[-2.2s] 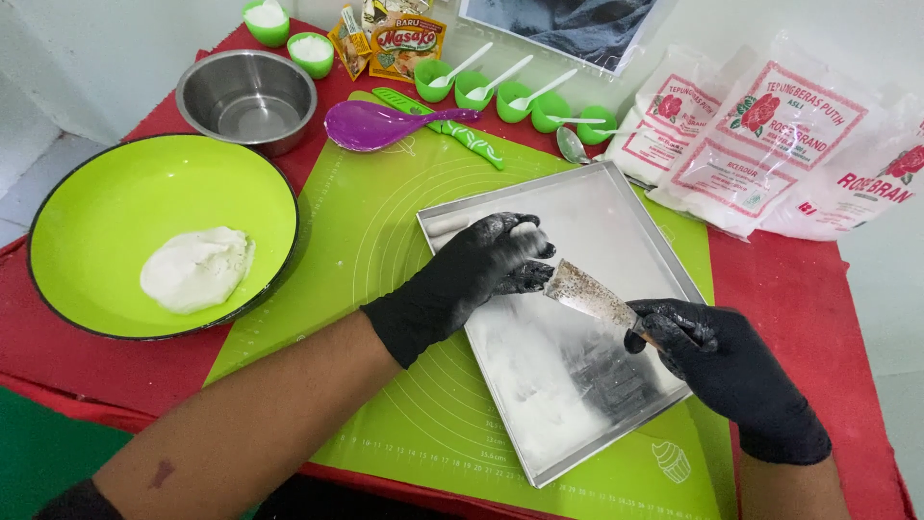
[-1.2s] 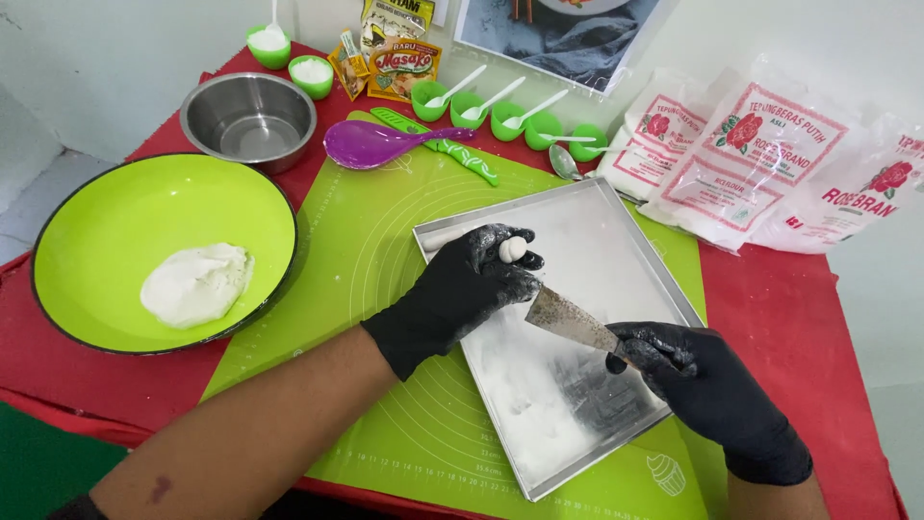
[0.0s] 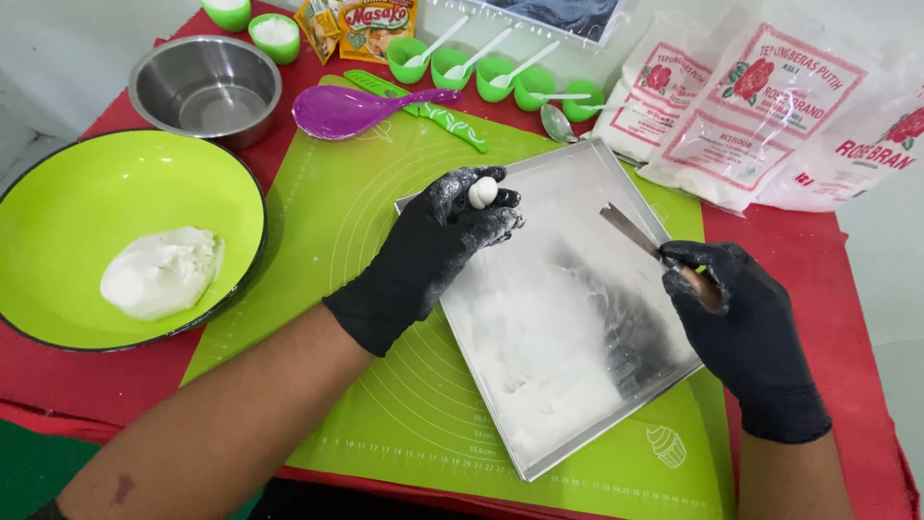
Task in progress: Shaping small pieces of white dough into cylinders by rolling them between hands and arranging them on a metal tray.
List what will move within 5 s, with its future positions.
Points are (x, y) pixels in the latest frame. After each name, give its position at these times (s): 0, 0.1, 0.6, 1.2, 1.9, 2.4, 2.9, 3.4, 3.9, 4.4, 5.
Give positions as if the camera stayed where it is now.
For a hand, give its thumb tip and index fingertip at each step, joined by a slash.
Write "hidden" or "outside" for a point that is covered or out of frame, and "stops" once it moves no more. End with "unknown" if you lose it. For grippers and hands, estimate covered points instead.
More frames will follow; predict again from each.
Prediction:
metal scraper with wooden handle: (658, 253) (654, 255) (683, 250) (708, 248) (587, 284) (593, 289) (664, 250) (581, 160) (506, 131) (504, 132) (517, 131)
small white dough piece: (484, 192) (481, 188) (455, 160) (457, 163) (496, 208) (494, 210) (473, 189) (417, 132) (418, 137) (463, 165) (535, 239)
left hand: (506, 215)/(500, 174) (503, 214)/(496, 171) (476, 179)/(471, 143) (472, 176)/(473, 145) (524, 253)/(513, 190) (518, 247)/(513, 191) (494, 218)/(486, 170) (424, 145)/(425, 114) (420, 140)/(423, 115) (464, 158)/(477, 141) (534, 241)/(554, 219)
right hand: (673, 275)/(672, 249) (669, 276)/(670, 250) (695, 272)/(694, 243) (723, 272)/(720, 245) (607, 305)/(607, 275) (612, 307)/(613, 279) (679, 278)/(677, 253) (600, 179)/(592, 158) (524, 139)/(521, 126) (529, 152)/(529, 130) (559, 284)/(556, 257)

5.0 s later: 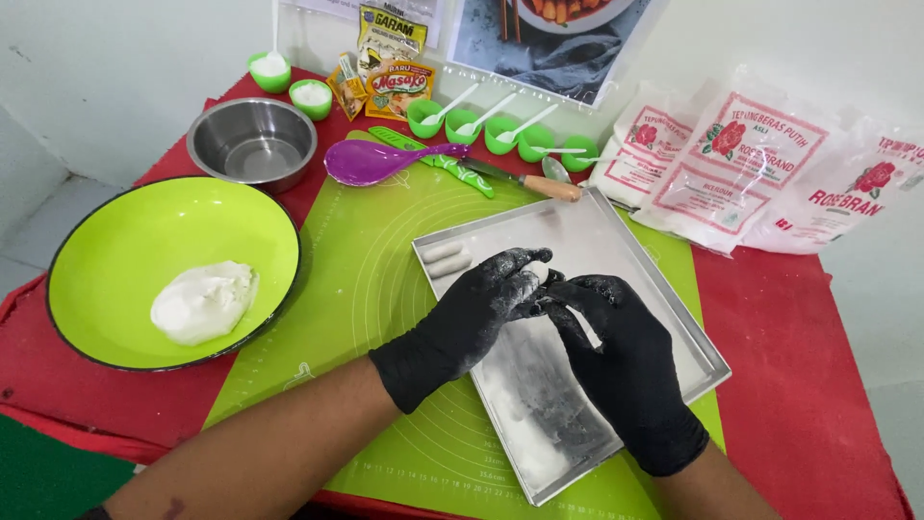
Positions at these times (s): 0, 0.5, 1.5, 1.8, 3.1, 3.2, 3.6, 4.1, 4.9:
small white dough piece: (536, 272) (549, 297) (548, 302) (564, 300) (558, 294) (557, 293) (566, 298) (563, 313) (581, 308)
left hand: (535, 273)/(552, 254) (542, 284)/(571, 287) (519, 270)/(537, 247) (526, 272)/(542, 243) (563, 306)/(568, 285) (561, 303)/(568, 282) (562, 312)/(572, 297) (566, 332)/(566, 323) (508, 249)/(556, 239)
right hand: (558, 312)/(555, 287) (551, 318)/(561, 286) (538, 309)/(545, 290) (558, 311)/(563, 277) (551, 321)/(570, 292) (557, 321)/(571, 291) (570, 319)/(576, 282) (561, 327)/(571, 295) (574, 315)/(577, 298)

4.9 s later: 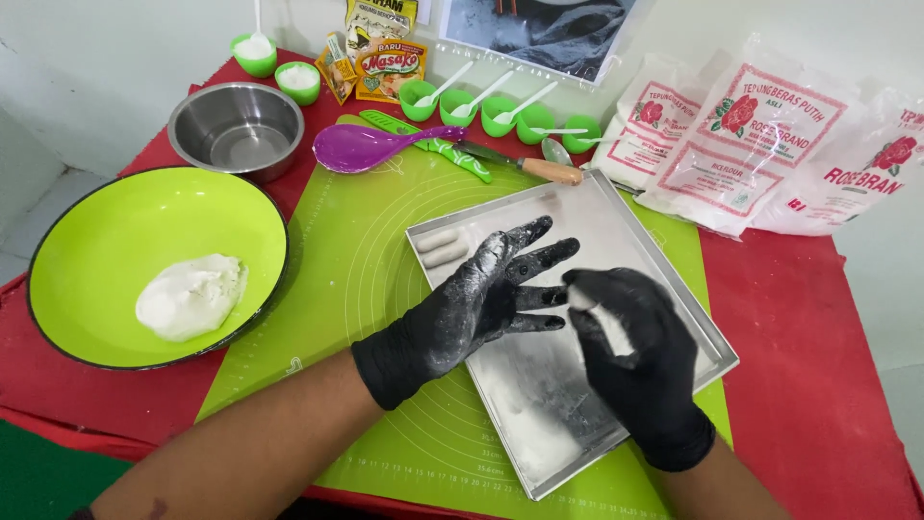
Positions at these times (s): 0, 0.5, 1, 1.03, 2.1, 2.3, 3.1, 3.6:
small white dough piece: (580, 298) (552, 322) (571, 293) (565, 297) (551, 289) (527, 239) (507, 225) (503, 224)
left hand: (503, 238)/(554, 225) (489, 232)/(562, 230) (528, 270)/(588, 290) (529, 275)/(590, 295) (558, 306)/(562, 270) (523, 244)/(536, 227) (502, 222)/(520, 201) (494, 217)/(514, 201)
right hand: (574, 305)/(575, 287) (551, 333)/(554, 308) (577, 306)/(576, 282) (571, 310)/(569, 284) (563, 312)/(571, 274) (565, 325)/(574, 255) (553, 366)/(546, 309) (538, 474)/(495, 395)

